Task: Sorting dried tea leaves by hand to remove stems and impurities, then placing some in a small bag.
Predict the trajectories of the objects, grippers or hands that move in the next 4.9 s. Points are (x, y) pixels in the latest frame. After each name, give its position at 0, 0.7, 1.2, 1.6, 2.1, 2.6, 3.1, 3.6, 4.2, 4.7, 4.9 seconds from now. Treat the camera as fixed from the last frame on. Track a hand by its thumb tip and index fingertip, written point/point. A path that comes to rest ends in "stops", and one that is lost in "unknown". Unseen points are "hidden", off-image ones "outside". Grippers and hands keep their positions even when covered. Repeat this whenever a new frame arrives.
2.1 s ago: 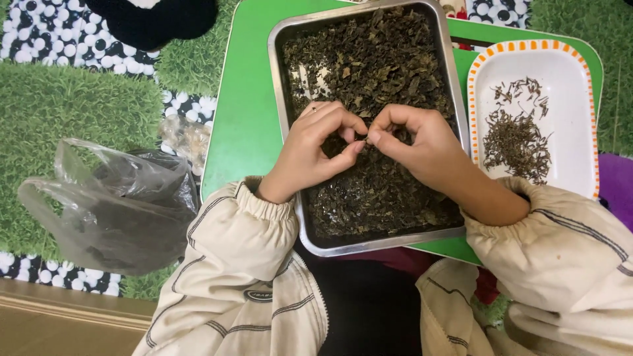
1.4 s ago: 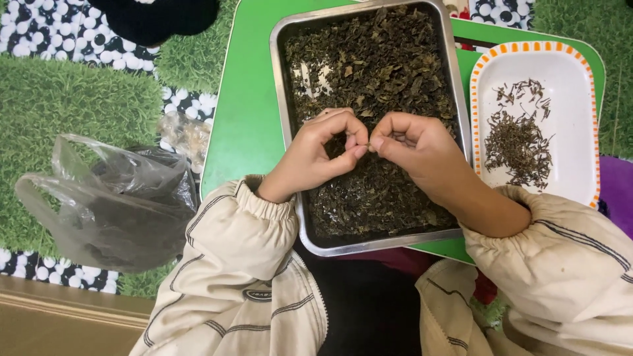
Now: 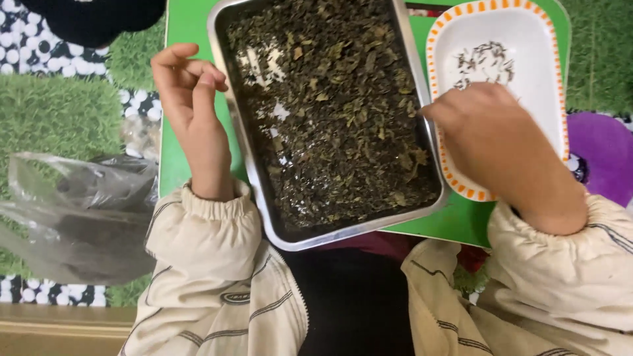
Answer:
left hand: (211, 79)/(194, 49) (218, 84)/(203, 55) (222, 84)/(210, 59) (221, 83)/(211, 59) (227, 87)/(220, 65) (286, 116)/(294, 101) (289, 114)/(298, 104) (310, 143)/(314, 145) (292, 120)/(285, 126) (257, 115)/(259, 89) (264, 121)/(267, 102)
right hand: (448, 130)/(428, 114) (365, 137)/(356, 129) (359, 137)/(358, 131) (339, 136)/(332, 131) (323, 151)/(322, 146) (332, 136)/(326, 131) (330, 138)/(329, 137) (332, 137)/(327, 137) (351, 152)/(355, 151) (405, 203)/(394, 193) (396, 206)/(370, 192)

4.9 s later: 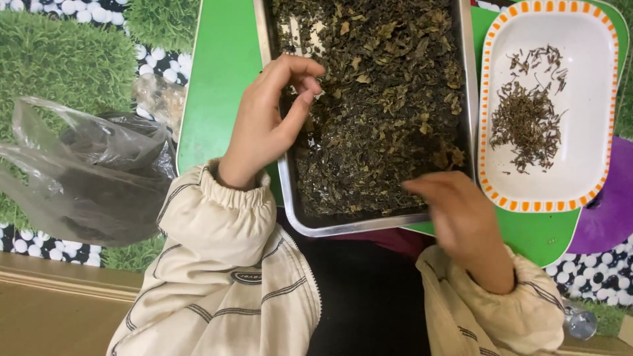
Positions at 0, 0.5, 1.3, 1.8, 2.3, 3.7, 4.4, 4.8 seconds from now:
small dried tea leaf with stem: hidden hidden hidden (357, 181) (369, 165) (371, 162) (370, 164) (372, 171)
left hand: (312, 93)/(321, 71) (312, 99)/(325, 81) (316, 100)/(328, 84) (331, 114)/(342, 102) (369, 169)/(365, 157) (367, 158)/(360, 160) (366, 163)/(360, 167) (368, 169)/(362, 173)
right hand: (436, 203)/(411, 186) (370, 185)/(367, 178) (364, 189)/(362, 186) (363, 183)/(365, 176) (372, 161)/(375, 159) (377, 160)/(378, 163) (375, 160)/(376, 164) (378, 166)/(378, 168)

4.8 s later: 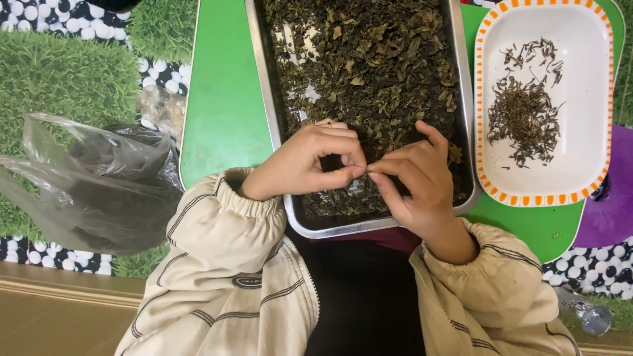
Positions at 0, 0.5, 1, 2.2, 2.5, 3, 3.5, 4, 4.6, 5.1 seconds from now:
left hand: (362, 170)/(357, 174) (362, 165)/(355, 169) (364, 163)/(355, 166) (263, 92)/(264, 76) (264, 92)/(266, 77) (334, 168)/(326, 166) (334, 163)/(326, 162) (320, 143)/(335, 136) (304, 129)/(319, 124) (288, 123)/(295, 131)
right hand: (372, 166)/(372, 168) (373, 162)/(374, 165) (375, 163)/(376, 165) (364, 198)/(348, 182) (365, 179)/(353, 167) (385, 163)/(369, 148) (382, 173)/(371, 170) (380, 166)/(362, 153) (374, 173)/(348, 155) (357, 194)/(328, 178)

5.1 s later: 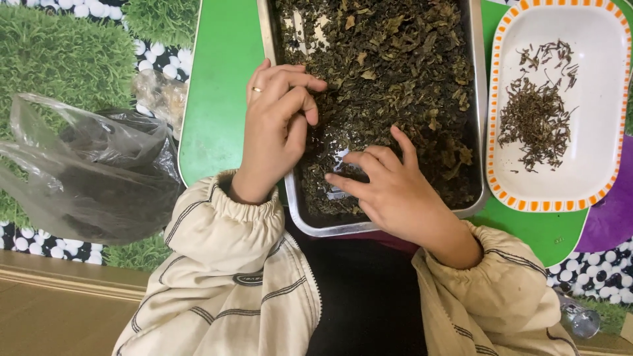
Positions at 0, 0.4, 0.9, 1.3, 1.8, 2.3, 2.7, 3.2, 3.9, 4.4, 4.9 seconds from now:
left hand: (301, 116)/(309, 125) (302, 114)/(313, 121) (305, 114)/(314, 118) (310, 113)/(317, 119) (336, 128)/(350, 118) (364, 164)/(363, 153) (363, 159)/(360, 151) (361, 151)/(357, 146) (348, 133)/(336, 131) (261, 80)/(255, 60) (261, 80)/(258, 60)
right hand: (366, 192)/(337, 174) (361, 204)/(331, 184) (362, 189)/(341, 170) (329, 197)/(333, 193) (348, 179)/(349, 172) (371, 163)/(374, 157) (376, 159)/(378, 155) (378, 158)/(380, 155) (370, 161)/(378, 162) (361, 177)/(331, 155) (359, 179)/(344, 170)

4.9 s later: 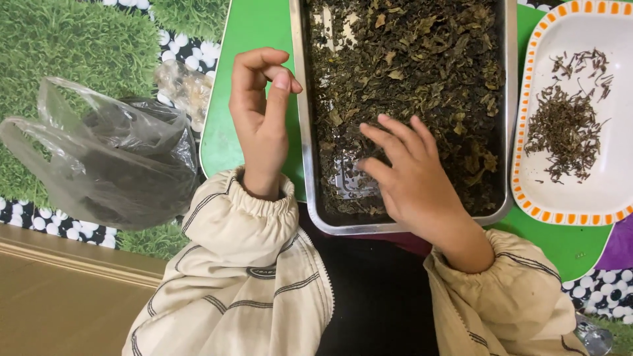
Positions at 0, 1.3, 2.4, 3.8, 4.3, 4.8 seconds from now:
left hand: (284, 76)/(282, 56) (288, 82)/(285, 57) (288, 82)/(286, 57) (319, 109)/(330, 115) (288, 108)/(311, 109) (327, 334)/(339, 355)
right hand: (377, 179)/(362, 169) (378, 183)/(364, 179) (372, 191)/(350, 175) (404, 163)/(392, 149) (400, 168)/(376, 143) (427, 168)/(418, 153)

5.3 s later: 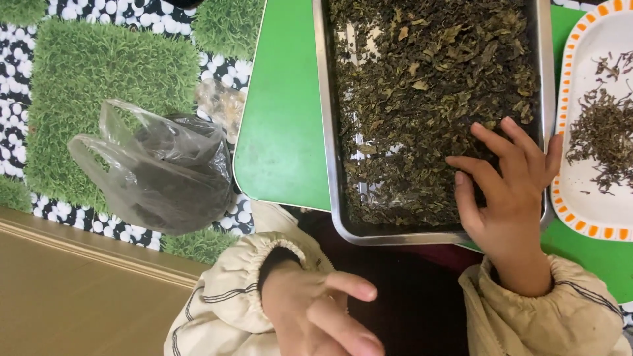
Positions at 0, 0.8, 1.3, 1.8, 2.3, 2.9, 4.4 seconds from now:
small dried tea leaf with stem: hidden hidden hidden hidden hidden (473, 115) (472, 140)
left hand: outside outside outside (377, 6)/outside (374, 11)/(373, 9) (462, 118)/(466, 109) (466, 155)/(474, 133)
right hand: (461, 172)/(453, 161) (459, 172)/(453, 160) (460, 172)/(455, 161) (473, 168)/(468, 155) (473, 166)/(467, 152) (480, 131)/(491, 114) (475, 142)/(479, 139)

